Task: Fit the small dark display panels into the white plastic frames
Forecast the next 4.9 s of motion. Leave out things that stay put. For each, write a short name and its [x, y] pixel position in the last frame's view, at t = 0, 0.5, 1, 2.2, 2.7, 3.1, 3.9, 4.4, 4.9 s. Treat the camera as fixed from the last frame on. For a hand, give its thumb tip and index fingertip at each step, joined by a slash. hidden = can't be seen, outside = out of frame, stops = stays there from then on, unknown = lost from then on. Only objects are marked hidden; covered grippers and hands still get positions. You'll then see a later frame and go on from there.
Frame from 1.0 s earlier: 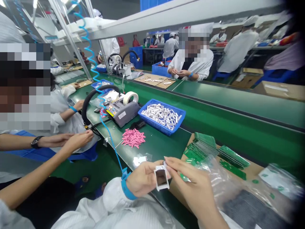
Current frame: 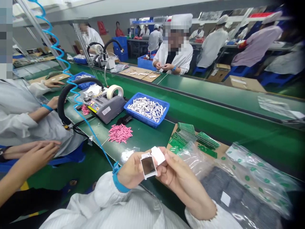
white plastic frame with dark display panel: [148, 166] [163, 157] [157, 152] [139, 156] [114, 145] [110, 144] [135, 148] [142, 145] [145, 140]
white backlight plate: [158, 155] [166, 158] [159, 151] [143, 155] [117, 144] [113, 143] [136, 147] [142, 143] [145, 138]
pink rubber connector strip: hidden hidden hidden hidden hidden hidden [143, 150] [144, 151] [151, 143]
left hand: [142, 166]/[157, 163] [163, 162]/[166, 151] [159, 153]/[164, 149] [140, 165]/[144, 145] [110, 143]/[117, 140] [104, 142]/[112, 138] [131, 144]/[138, 137] [138, 143]/[145, 136] [139, 139]/[141, 130]
right hand: [165, 152]/[157, 152] [174, 167]/[168, 162] [162, 161]/[158, 155] unknown

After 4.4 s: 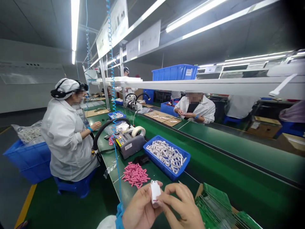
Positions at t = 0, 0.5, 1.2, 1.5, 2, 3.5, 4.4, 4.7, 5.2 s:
white plastic frame with dark display panel: [155, 193] [159, 188] [179, 213] [174, 201] [178, 208] [144, 224] [142, 210] stops
white backlight plate: [156, 191] [159, 186] [168, 194] [174, 200] hidden hidden [142, 210] stops
pink rubber connector strip: [156, 202] [164, 194] [178, 216] hidden hidden hidden hidden hidden hidden
left hand: [152, 188]/[159, 185] [153, 185]/[156, 177] [171, 216]/[185, 209] [172, 207]/[178, 196] [175, 201]/[187, 211] outside outside outside [168, 228]/outside
right hand: [162, 199]/[158, 201] [161, 198]/[166, 188] [181, 211]/[179, 206] [175, 209]/[177, 196] [173, 214]/[179, 199] [201, 194]/[200, 194] outside/[198, 228] [173, 189]/[175, 188] [168, 160]/[170, 158]

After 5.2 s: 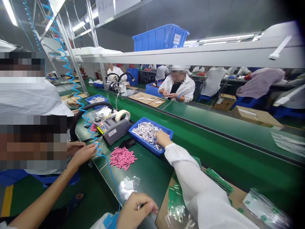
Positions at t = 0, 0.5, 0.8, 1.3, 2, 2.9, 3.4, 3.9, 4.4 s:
white plastic frame: hidden [145, 177] [132, 178] [129, 177] outside outside outside outside [146, 191]
small dark display panel: hidden hidden hidden hidden [182, 223] [204, 228] [205, 223] [197, 214] [155, 180]
left hand: [155, 201]/[160, 212] [144, 175]/[147, 167] [132, 177]/[134, 169] [128, 174]/[130, 171] outside outside outside outside [144, 188]/[154, 183]
right hand: [154, 139]/[156, 136] [145, 188]/[146, 187] [133, 157]/[133, 154] [128, 144]/[130, 143] [181, 208]/[177, 212] [213, 216]/[214, 223] [208, 208]/[213, 221] [200, 201]/[201, 213] [166, 206]/[169, 219]

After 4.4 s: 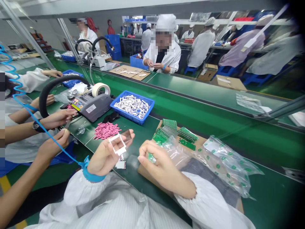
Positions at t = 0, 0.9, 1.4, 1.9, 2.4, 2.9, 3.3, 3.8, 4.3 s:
white plastic frame: [118, 145] [132, 158] [136, 165] [141, 173] [148, 185] [144, 176] [106, 143] [121, 153] [137, 155]
small dark display panel: [126, 136] hidden hidden [154, 163] [155, 162] [151, 158] [118, 138] [136, 150] [158, 146]
left hand: [114, 142]/[126, 139] [132, 156]/[140, 152] unknown
right hand: [138, 154]/[140, 162] [139, 156]/[138, 146] unknown

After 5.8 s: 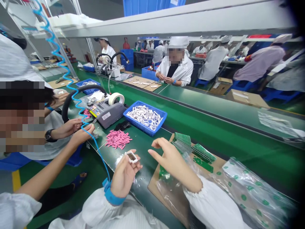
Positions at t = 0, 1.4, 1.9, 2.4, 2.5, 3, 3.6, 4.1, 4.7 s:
white plastic frame: [132, 157] [132, 165] [134, 166] [136, 166] [136, 166] [140, 168] [143, 179] [149, 179] [130, 163]
small dark display panel: [132, 156] [132, 165] [135, 165] [136, 165] [136, 165] [140, 167] [143, 178] [148, 178] [130, 162]
white backlight plate: hidden hidden hidden hidden hidden [184, 176] [154, 166] [157, 166] [140, 152]
clear plastic bag of backlight plates: [191, 204] hidden hidden outside outside [191, 207] stops
left hand: [130, 155]/[134, 152] [130, 160]/[137, 158] [134, 161]/[139, 160] [136, 161]/[141, 160] [137, 161]/[141, 160] [139, 162]/[146, 161] [138, 175]/[152, 171] [143, 179]/[158, 170] [128, 163]/[139, 156]

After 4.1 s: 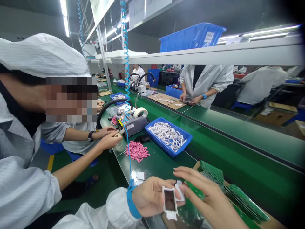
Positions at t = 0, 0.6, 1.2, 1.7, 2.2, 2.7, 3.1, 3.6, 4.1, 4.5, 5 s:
white plastic frame: [170, 202] [153, 177] [145, 177] [162, 192] [172, 197] [183, 207] [185, 213] [170, 211] [165, 210] [160, 202] [158, 191]
small dark display panel: [170, 200] [153, 177] [145, 176] [162, 191] [172, 196] [183, 205] hidden hidden hidden hidden hidden
white backlight plate: [180, 191] [163, 170] [156, 170] [180, 191] [224, 193] [206, 204] [189, 211] [170, 210] [165, 209] [161, 201] [158, 191]
left hand: [165, 200]/[180, 196] [151, 176]/[161, 174] [142, 173]/[154, 172] [159, 184]/[175, 190] [164, 190]/[181, 192] [180, 194]/[197, 201] [186, 193]/[201, 213] [168, 197]/[176, 213] [160, 200]/[175, 204] [156, 192]/[171, 195] [154, 186]/[166, 184]
right hand: [180, 184]/[172, 177] [177, 180]/[174, 183] [158, 188]/[160, 191] [185, 197]/[172, 184] [235, 192]/[207, 183] [219, 219]/[204, 209] [203, 221]/[189, 218] [179, 217]/[168, 215] [170, 187]/[161, 187] [146, 156]/[148, 154] [153, 154]/[154, 155]

